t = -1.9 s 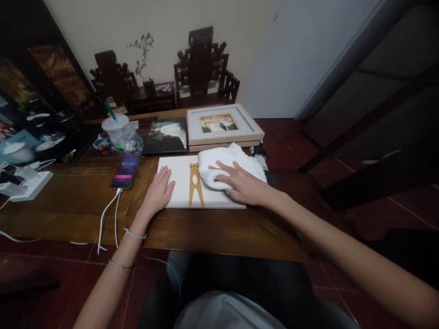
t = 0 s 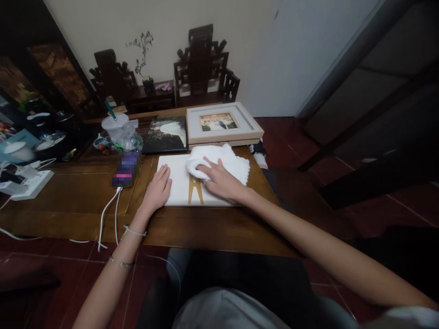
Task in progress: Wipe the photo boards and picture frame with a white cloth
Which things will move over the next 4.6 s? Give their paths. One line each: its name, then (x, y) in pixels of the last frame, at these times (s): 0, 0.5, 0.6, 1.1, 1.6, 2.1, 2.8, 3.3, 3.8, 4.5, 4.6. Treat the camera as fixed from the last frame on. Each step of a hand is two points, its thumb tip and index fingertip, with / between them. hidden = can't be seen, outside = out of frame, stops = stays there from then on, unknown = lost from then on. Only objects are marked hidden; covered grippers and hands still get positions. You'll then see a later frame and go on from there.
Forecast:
white cloth: (217, 166) (214, 198) (209, 190) (204, 179) (201, 167) (207, 198) (190, 175) (194, 160) (199, 155) (237, 188) (235, 180)
left hand: (171, 180)/(170, 169) (170, 180)/(172, 168) (171, 180)/(171, 169) (170, 180)/(172, 168) (170, 180)/(172, 169) (169, 180)/(171, 170) (159, 170)/(163, 159) (170, 177)/(169, 167) (173, 182)/(172, 171) stops
right hand: (209, 180)/(193, 170) (225, 228)/(200, 229) (219, 207)/(201, 213) (196, 205)/(181, 200) (193, 183)/(179, 179) (204, 227)/(188, 223) (179, 199)/(168, 195) (185, 169)/(174, 170) (192, 151)/(187, 153) (247, 212)/(227, 211) (241, 198)/(222, 199)

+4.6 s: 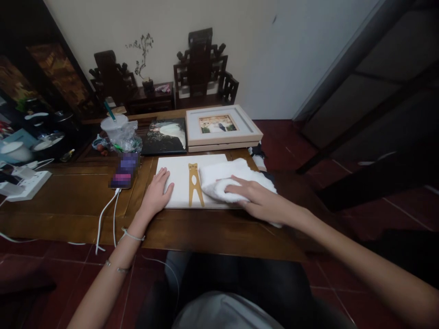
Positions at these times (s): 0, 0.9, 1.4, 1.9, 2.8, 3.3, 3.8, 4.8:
white cloth: (235, 183) (240, 200) (218, 156) (246, 205) (228, 206) (205, 167) (209, 194) (202, 177)
right hand: (240, 201)/(222, 201) (246, 227)/(228, 218) (220, 163)/(208, 159) (259, 226)/(237, 224) (239, 234)/(206, 226) (208, 183)/(184, 179) (218, 217)/(185, 212) (204, 198)/(181, 192)

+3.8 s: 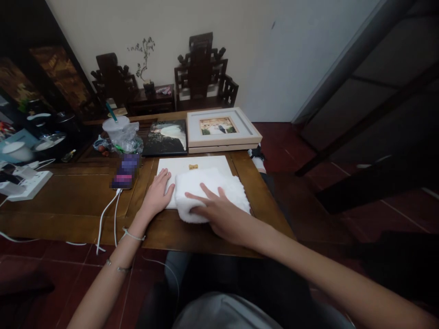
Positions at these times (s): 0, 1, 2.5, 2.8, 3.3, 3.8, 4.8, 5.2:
white cloth: (210, 195) (203, 178) (195, 192) (199, 168) (180, 158) (227, 167) (226, 168) (239, 192)
left hand: (173, 185)/(173, 175) (168, 184)/(173, 175) (165, 175)/(166, 165) (172, 183)/(173, 172) stops
right hand: (218, 218)/(186, 212) (205, 199)/(181, 192) (195, 213)/(177, 214) (193, 177)/(178, 174) (175, 156)/(170, 159) (233, 183)/(212, 180) (233, 183)/(212, 181) (255, 205)/(231, 209)

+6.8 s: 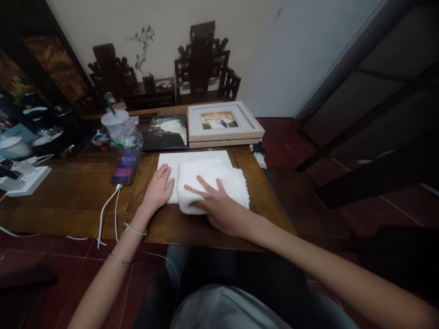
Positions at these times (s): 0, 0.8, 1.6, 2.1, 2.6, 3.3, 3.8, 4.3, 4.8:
white cloth: (211, 186) (209, 171) (205, 167) (207, 181) (186, 174) (182, 156) (207, 153) (240, 191) (222, 156)
left hand: (172, 179)/(172, 169) (171, 179)/(172, 168) (171, 178)/(174, 167) (170, 179)/(173, 168) (148, 163)/(158, 156) (173, 177)/(174, 168) stops
right hand: (216, 212)/(187, 207) (205, 192)/(184, 185) (197, 185)/(179, 178) (217, 196)/(191, 198) (181, 197)/(167, 194) (176, 162)/(167, 165) (206, 151)/(200, 154) (248, 220)/(219, 212) (228, 168)/(211, 170)

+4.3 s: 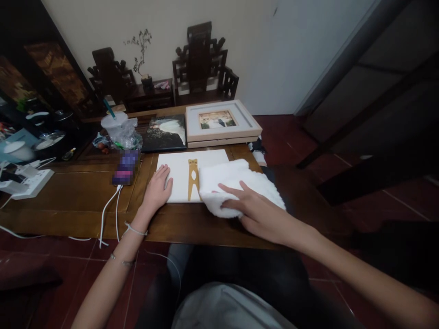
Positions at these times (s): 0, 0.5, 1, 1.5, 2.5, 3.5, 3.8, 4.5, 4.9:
white cloth: (237, 189) (220, 155) (235, 194) (222, 155) (211, 169) (205, 179) (211, 197) (187, 178) (199, 169)
left hand: (171, 179)/(173, 169) (171, 179)/(172, 169) (171, 179)/(173, 170) (170, 179)/(173, 169) (170, 179)/(172, 170) (169, 178)/(172, 168) (168, 178)/(171, 169) (153, 165)/(160, 161) (166, 171)/(165, 161)
right hand: (246, 218)/(217, 211) (226, 167)/(209, 169) (254, 217)/(227, 223) (225, 171)/(206, 169) (205, 190)/(187, 181) (199, 198)/(182, 191) (227, 218)/(198, 224) (186, 203)/(172, 204) (202, 186)/(182, 184)

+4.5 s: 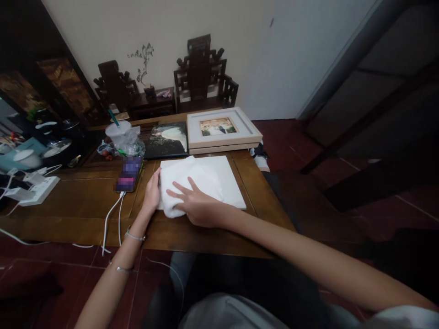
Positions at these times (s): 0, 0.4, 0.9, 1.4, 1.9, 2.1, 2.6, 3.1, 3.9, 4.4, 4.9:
white cloth: (189, 185) (201, 176) (195, 188) (183, 163) (216, 167) (231, 169) (225, 168) (236, 191) (232, 186) (223, 167) (235, 191)
left hand: (155, 172)/(162, 168) (168, 178)/(168, 168) (166, 178)/(166, 165) (173, 185)/(175, 176) stops
right hand: (189, 210)/(175, 211) (204, 193)/(185, 191) (198, 206)/(181, 210) (178, 168)/(168, 173) unknown

